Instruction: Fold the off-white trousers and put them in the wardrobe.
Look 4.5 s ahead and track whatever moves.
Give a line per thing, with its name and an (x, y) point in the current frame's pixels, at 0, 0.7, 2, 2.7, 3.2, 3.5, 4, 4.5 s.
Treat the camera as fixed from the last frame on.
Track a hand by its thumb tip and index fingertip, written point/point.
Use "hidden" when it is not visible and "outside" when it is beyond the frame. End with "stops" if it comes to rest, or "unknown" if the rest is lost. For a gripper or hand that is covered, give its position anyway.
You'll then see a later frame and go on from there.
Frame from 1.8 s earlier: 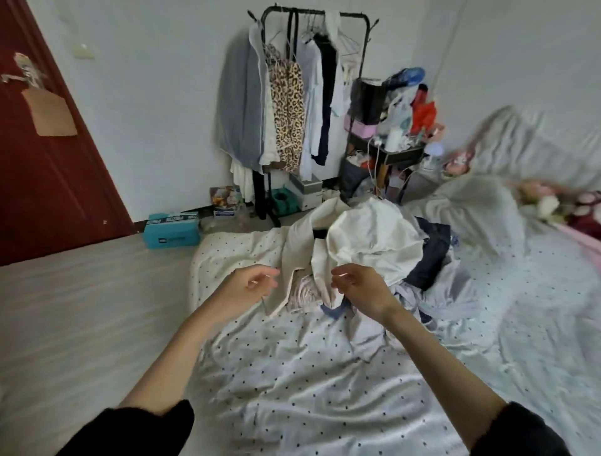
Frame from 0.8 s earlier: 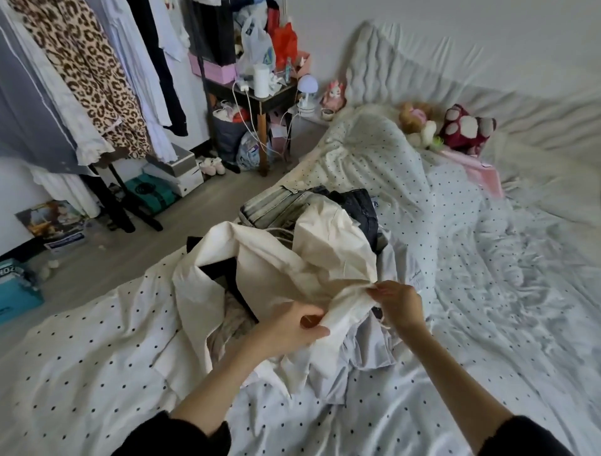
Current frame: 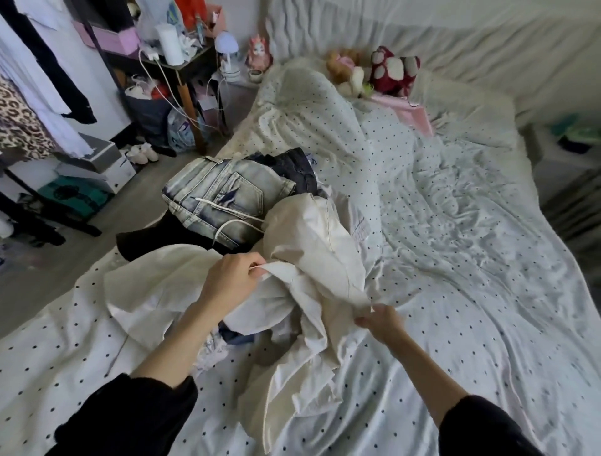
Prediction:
off-white trousers: (296, 291) (428, 388) (457, 355) (440, 291) (441, 311) (475, 333) (490, 383) (445, 407)
left hand: (263, 264)/(264, 262) (484, 415)/(479, 422) (453, 263)/(446, 259) (445, 309)/(434, 289) (440, 398)/(432, 363) outside outside outside
right hand: (355, 323)/(366, 316) outside (529, 280)/(531, 282) (485, 316)/(479, 309) (514, 425)/(508, 407) outside outside outside

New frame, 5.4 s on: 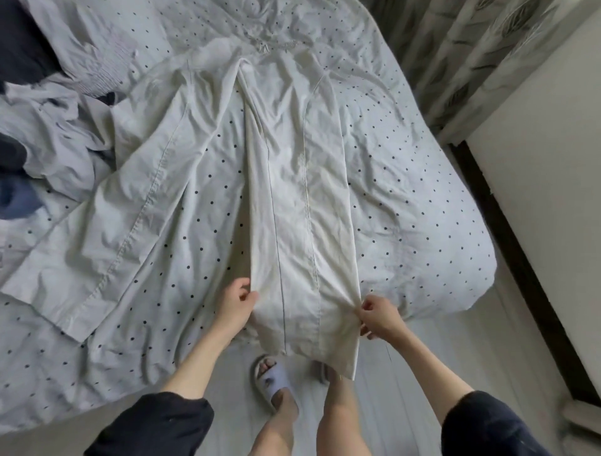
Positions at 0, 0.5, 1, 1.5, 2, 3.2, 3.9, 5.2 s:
off-white trousers: (268, 188) (210, 145) (210, 145) (204, 177) (206, 196) (198, 183) (288, 184) (273, 150)
left hand: (253, 294)/(253, 285) (168, 276)/(171, 261) (63, 242)/(61, 223) (68, 271)/(57, 272) (75, 317)/(68, 325) (135, 219)/(137, 212) (335, 248)/(333, 224) (232, 31)/(208, 40)
right hand: (363, 312)/(362, 315) (271, 258)/(271, 262) (155, 245)/(154, 258) (168, 255)/(156, 267) (194, 308)/(196, 307) (198, 326)/(199, 338) (361, 337)/(369, 336) (252, 42)/(252, 41)

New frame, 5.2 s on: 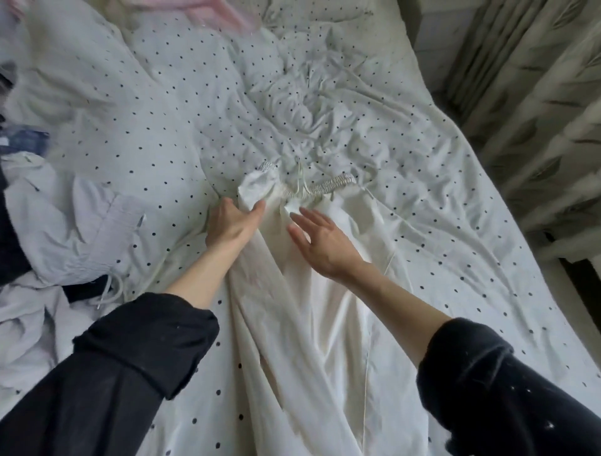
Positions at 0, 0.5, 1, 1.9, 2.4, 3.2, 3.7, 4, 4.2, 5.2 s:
off-white trousers: (310, 343) (295, 287) (345, 300) (352, 408) outside outside outside outside outside outside
left hand: (263, 200)/(232, 204) (220, 163)/(219, 168) (375, 207)/(383, 213) (332, 417)/(333, 366) outside outside outside outside outside outside
right hand: (288, 227)/(290, 213) (270, 244)/(279, 224) (373, 242)/(355, 265) (400, 440)/outside outside outside outside outside outside outside

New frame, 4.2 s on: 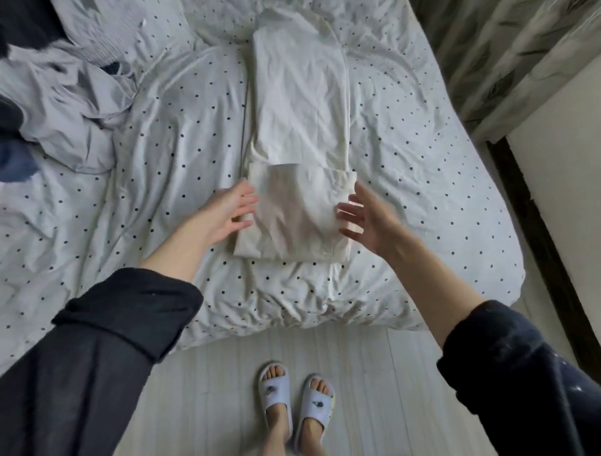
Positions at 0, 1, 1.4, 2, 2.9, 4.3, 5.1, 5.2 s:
off-white trousers: (299, 150) (312, 182) (317, 166) (312, 144) (327, 152) (335, 173) (320, 151) (319, 155)
left hand: (250, 182)/(260, 192) (263, 329)/(264, 331) (265, 288)/(261, 295) (277, 215)/(263, 224) (290, 245)/(290, 255) (281, 214)/(281, 224) (309, 144)/(305, 120) (309, 148)/(304, 122)
right hand: (352, 185)/(343, 198) (365, 326)/(375, 326) (385, 288)/(400, 294) (362, 219)/(375, 239) (395, 229)/(410, 231) (404, 206)/(414, 215) (330, 147)/(338, 123) (329, 149)/(337, 128)

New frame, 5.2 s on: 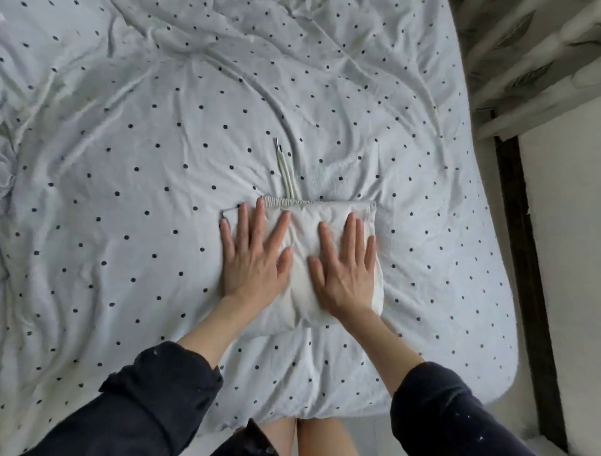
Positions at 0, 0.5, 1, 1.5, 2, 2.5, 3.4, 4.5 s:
off-white trousers: (300, 263) (302, 263) (310, 273) (331, 299) (326, 296) (383, 317) outside hidden
left hand: (288, 249)/(281, 211) (288, 247)/(282, 213) (319, 219)/(315, 190) (272, 271)/(258, 269) (270, 267)/(266, 268) (322, 280)/(321, 286) outside unknown
right hand: (314, 254)/(326, 220) (312, 254)/(322, 221) (361, 306)/(361, 323) (409, 247)/(411, 235) (372, 291)/(375, 298) (451, 306)/(452, 309) unknown

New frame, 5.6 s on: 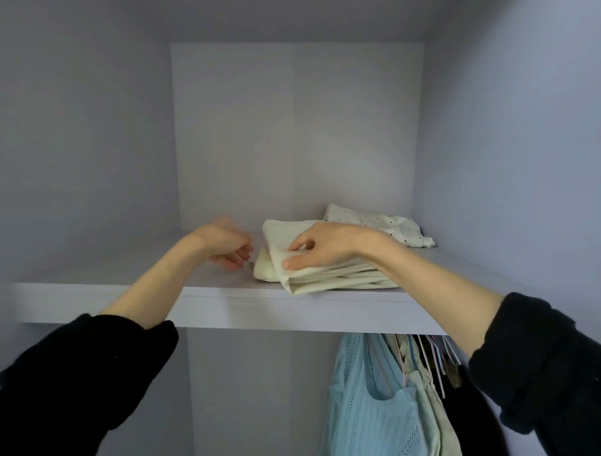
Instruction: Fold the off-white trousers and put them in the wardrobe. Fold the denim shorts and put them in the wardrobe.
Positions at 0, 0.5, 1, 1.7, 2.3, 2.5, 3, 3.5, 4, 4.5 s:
off-white trousers: (324, 261) (391, 263) (393, 241) (392, 245) (359, 275) (359, 275) hidden hidden hidden hidden
left hand: (251, 239)/(252, 254) (346, 270)/(355, 242) (376, 262)/(379, 240) (353, 261)/(360, 234) (427, 343)/(446, 297) outside unknown
right hand: (280, 261)/(287, 253) (381, 249)/(401, 256) (395, 256)/(407, 245) (414, 271)/(408, 236) (525, 341)/(510, 304) outside unknown

